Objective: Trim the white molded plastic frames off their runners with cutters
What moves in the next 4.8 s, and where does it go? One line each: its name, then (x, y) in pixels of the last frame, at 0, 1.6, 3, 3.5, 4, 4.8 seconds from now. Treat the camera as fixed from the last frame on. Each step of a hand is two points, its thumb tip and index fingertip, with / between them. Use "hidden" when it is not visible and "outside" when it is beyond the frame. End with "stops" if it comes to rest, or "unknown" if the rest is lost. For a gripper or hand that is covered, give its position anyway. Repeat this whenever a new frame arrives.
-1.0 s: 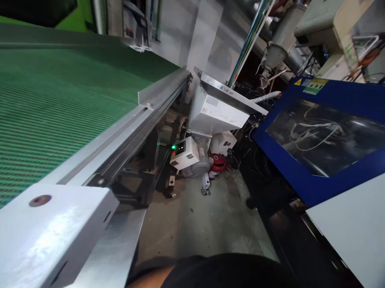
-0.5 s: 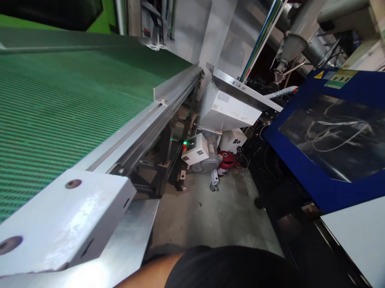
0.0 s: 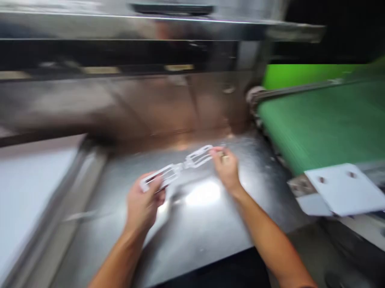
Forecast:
side cutters with cream handles: (224, 155) (214, 158) hidden hidden (221, 170) (210, 170)
white plastic frame: (160, 178) (141, 184) (150, 182) (161, 176) (159, 174) (148, 155)
white plastic frame: (200, 156) (192, 170) (182, 169) (195, 163) (199, 164) (186, 171)
white wavy plastic runner: (182, 166) (169, 177) (170, 173) (181, 167) (182, 167) (166, 162)
left hand: (159, 178)/(154, 180) (145, 177)/(147, 178) (122, 178)/(157, 174) (138, 175)/(159, 174) (138, 173)/(154, 175) (166, 178)/(172, 171)
right hand: (208, 145)/(211, 151) (205, 163)/(206, 165) unknown

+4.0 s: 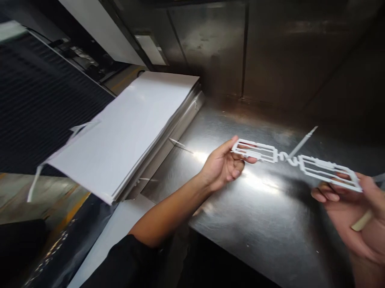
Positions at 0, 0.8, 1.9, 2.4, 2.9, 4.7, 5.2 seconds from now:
side cutters with cream handles: (370, 210) (336, 191) outside outside (370, 193) hidden outside
white plastic frame: (255, 150) (256, 123) (252, 171) (258, 160) (257, 160) (255, 154) (250, 156)
white plastic frame: (330, 174) (288, 166) (343, 179) (338, 173) (330, 171) (337, 186) (306, 135)
white wavy plastic runner: (289, 158) (269, 141) (289, 173) (294, 165) (291, 164) (286, 166) (277, 146)
left hand: (235, 136)/(250, 148) (274, 164)/(267, 154) (250, 140)/(258, 154) (239, 145)/(252, 147) (239, 143)/(252, 146) (251, 142)/(252, 150) (265, 159)/(249, 155)
right hand: (351, 176)/(342, 182) (298, 182)/(302, 181) (370, 196)/(357, 165) (352, 184)/(339, 163) (342, 183)/(334, 162) unknown

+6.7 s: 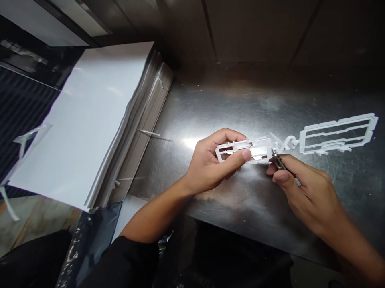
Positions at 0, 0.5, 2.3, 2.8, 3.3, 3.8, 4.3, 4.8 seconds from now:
side cutters with cream handles: (279, 162) (281, 164) (290, 185) (338, 161) (288, 156) (281, 159) stops
white plastic frame: (244, 151) (244, 150) (205, 182) (224, 202) (219, 188) (222, 191) stops
white plastic frame: (337, 134) (335, 135) (232, 110) (248, 145) (241, 140) (245, 146) (246, 146) (247, 148)
white wavy plastic runner: (286, 144) (285, 144) (236, 144) (292, 152) (286, 133) (290, 139) (293, 142) (292, 143)
left hand: (258, 151)/(246, 149) (258, 159)/(246, 150) (236, 123)/(235, 138) (270, 160)/(263, 154) (249, 139)/(238, 144) (256, 146)/(242, 149) (253, 146)/(242, 153) (256, 149)/(245, 154)
right hand: (274, 168)/(270, 176) (272, 172)/(276, 178) (255, 178)/(269, 178) (292, 154)/(298, 149) (289, 162)/(297, 131) (281, 164)/(287, 130) (282, 164)/(289, 129) (281, 163)/(292, 130)

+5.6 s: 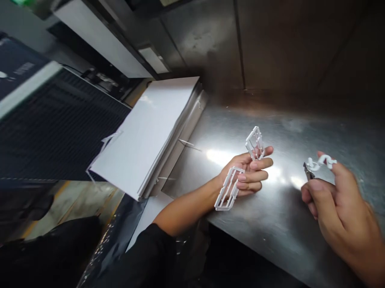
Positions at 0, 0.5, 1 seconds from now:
side cutters with cream handles: (309, 175) (299, 180) (291, 184)
white plastic frame: (229, 189) (221, 193) (219, 196)
white plastic frame: (255, 144) (242, 151) (239, 150)
left hand: (260, 148)/(272, 153) (260, 154)/(261, 160) (258, 152)/(258, 158)

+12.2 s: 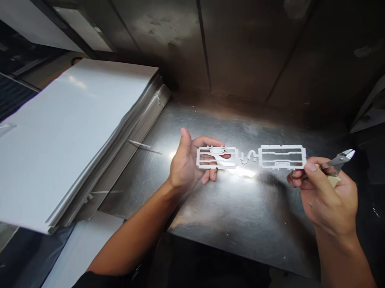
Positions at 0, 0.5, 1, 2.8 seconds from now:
side cutters with cream handles: (336, 166) (319, 166) (325, 166) hidden
pair of white frames on a runner: (249, 157) (254, 156) (259, 158) (253, 158)
left hand: (187, 117)/(224, 148) (211, 132)/(228, 148) (222, 144)/(229, 147) (186, 129)/(221, 126)
right hand: (304, 163)/(307, 167) (294, 165)/(302, 167) (301, 160)/(307, 160) unknown

